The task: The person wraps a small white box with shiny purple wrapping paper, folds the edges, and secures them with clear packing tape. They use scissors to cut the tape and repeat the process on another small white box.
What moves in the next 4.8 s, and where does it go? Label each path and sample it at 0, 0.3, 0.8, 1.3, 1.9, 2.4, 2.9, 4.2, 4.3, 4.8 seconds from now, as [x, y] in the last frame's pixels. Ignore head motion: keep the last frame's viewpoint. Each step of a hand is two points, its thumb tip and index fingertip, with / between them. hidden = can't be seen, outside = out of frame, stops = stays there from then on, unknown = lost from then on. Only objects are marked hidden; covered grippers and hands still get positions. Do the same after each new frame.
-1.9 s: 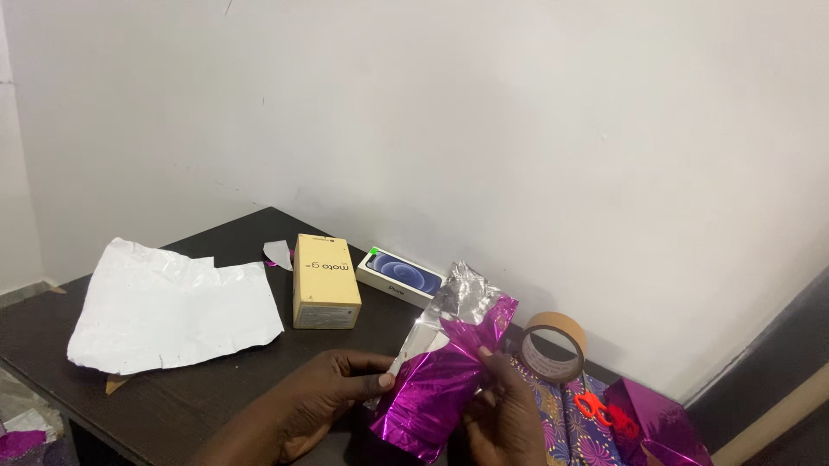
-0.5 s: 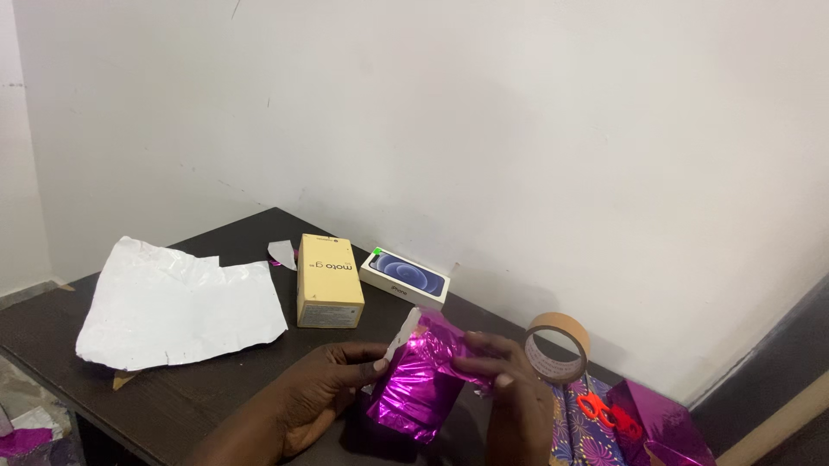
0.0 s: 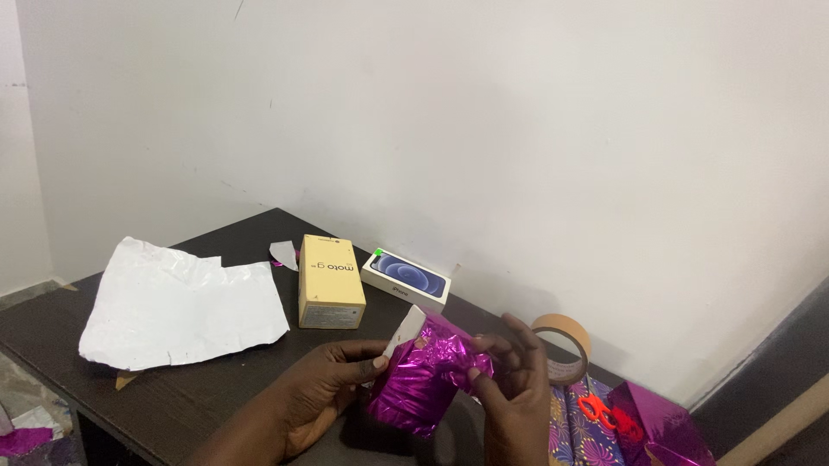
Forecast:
small white box in shiny purple wrapping paper: [421, 373] [423, 370] [426, 351] [421, 308] [417, 334] [413, 341] [415, 331] [420, 328] [418, 327] [411, 325]
roll of brown packing tape: [560, 348] [560, 348] [560, 348] [560, 348] [560, 348] [560, 348] [554, 339] [530, 354] [524, 352] [473, 366]
left hand: [385, 355]/[403, 353] [386, 354]/[401, 354] [383, 345]/[398, 344] [402, 339]/[408, 312] [391, 360]/[404, 339] [388, 362]/[397, 346] [393, 370]/[403, 344] [389, 364]/[402, 349] [392, 364]/[405, 344] [393, 359]/[405, 326]
right hand: [471, 369]/[505, 319] [474, 370]/[510, 316] [495, 355]/[498, 342] [483, 359]/[490, 350] [432, 363]/[444, 330] [432, 363]/[437, 353] [530, 352]/[550, 341] [570, 336]/[564, 329] [568, 336]/[552, 330] [498, 341]/[498, 328]

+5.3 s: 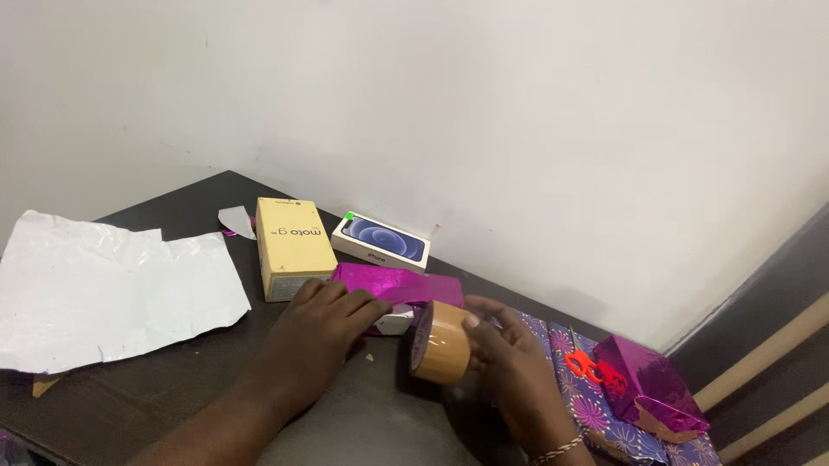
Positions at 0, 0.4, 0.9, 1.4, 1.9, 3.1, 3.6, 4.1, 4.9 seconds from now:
roll of brown packing tape: [442, 343] [443, 337] [443, 334] [464, 298] [485, 309] [484, 301] [487, 292] [497, 303] [503, 306]
left hand: [366, 340]/[390, 302] [370, 343]/[382, 322] [372, 339]/[381, 319] [481, 334]/[462, 298] [484, 296]/[493, 306] [471, 293]/[474, 302] [490, 304]/[457, 281] [489, 318]/[466, 267] [491, 324]/[483, 272]
right hand: [471, 316]/[463, 309] [476, 308]/[461, 307] [478, 315]/[470, 298] [503, 301]/[511, 276] [525, 304]/[521, 275] [497, 320]/[534, 290] [496, 315]/[507, 304] [514, 309]/[520, 315] [527, 312]/[532, 321]

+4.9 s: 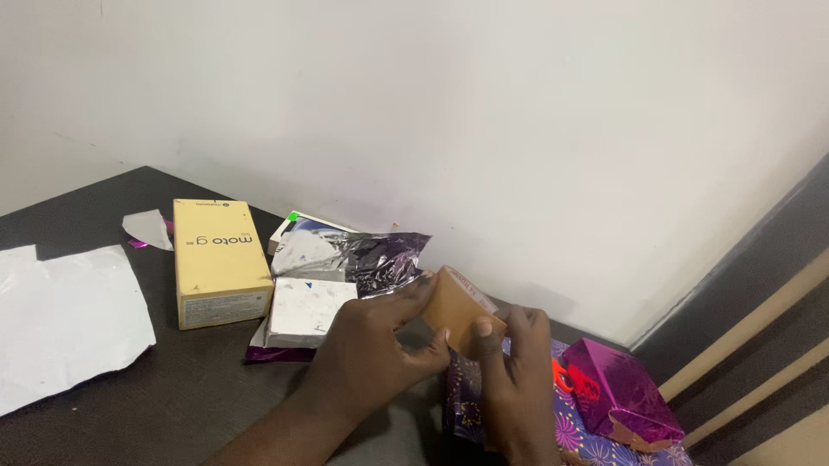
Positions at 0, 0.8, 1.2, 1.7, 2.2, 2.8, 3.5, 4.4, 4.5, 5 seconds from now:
roll of brown packing tape: [460, 312] [458, 312] [467, 293] [457, 296] [455, 298] [460, 297] [473, 304] [475, 316] [475, 322] [469, 324]
left hand: [445, 336]/[435, 276] [430, 322]/[433, 277] [443, 325]/[440, 301] [421, 308]/[416, 292] [446, 320]/[437, 280] [431, 298]/[414, 294] [464, 332]/[441, 299] [452, 327]/[440, 323] [455, 334]/[443, 329] [463, 338]/[443, 338]
right hand: [486, 319]/[492, 326] [489, 318]/[489, 331] [483, 311]/[494, 317] [463, 310]/[479, 317] [464, 314]/[475, 311] [467, 316]/[484, 316] [495, 315]/[495, 308] [503, 323]/[496, 315] [508, 319]/[497, 312] [510, 315]/[491, 309]

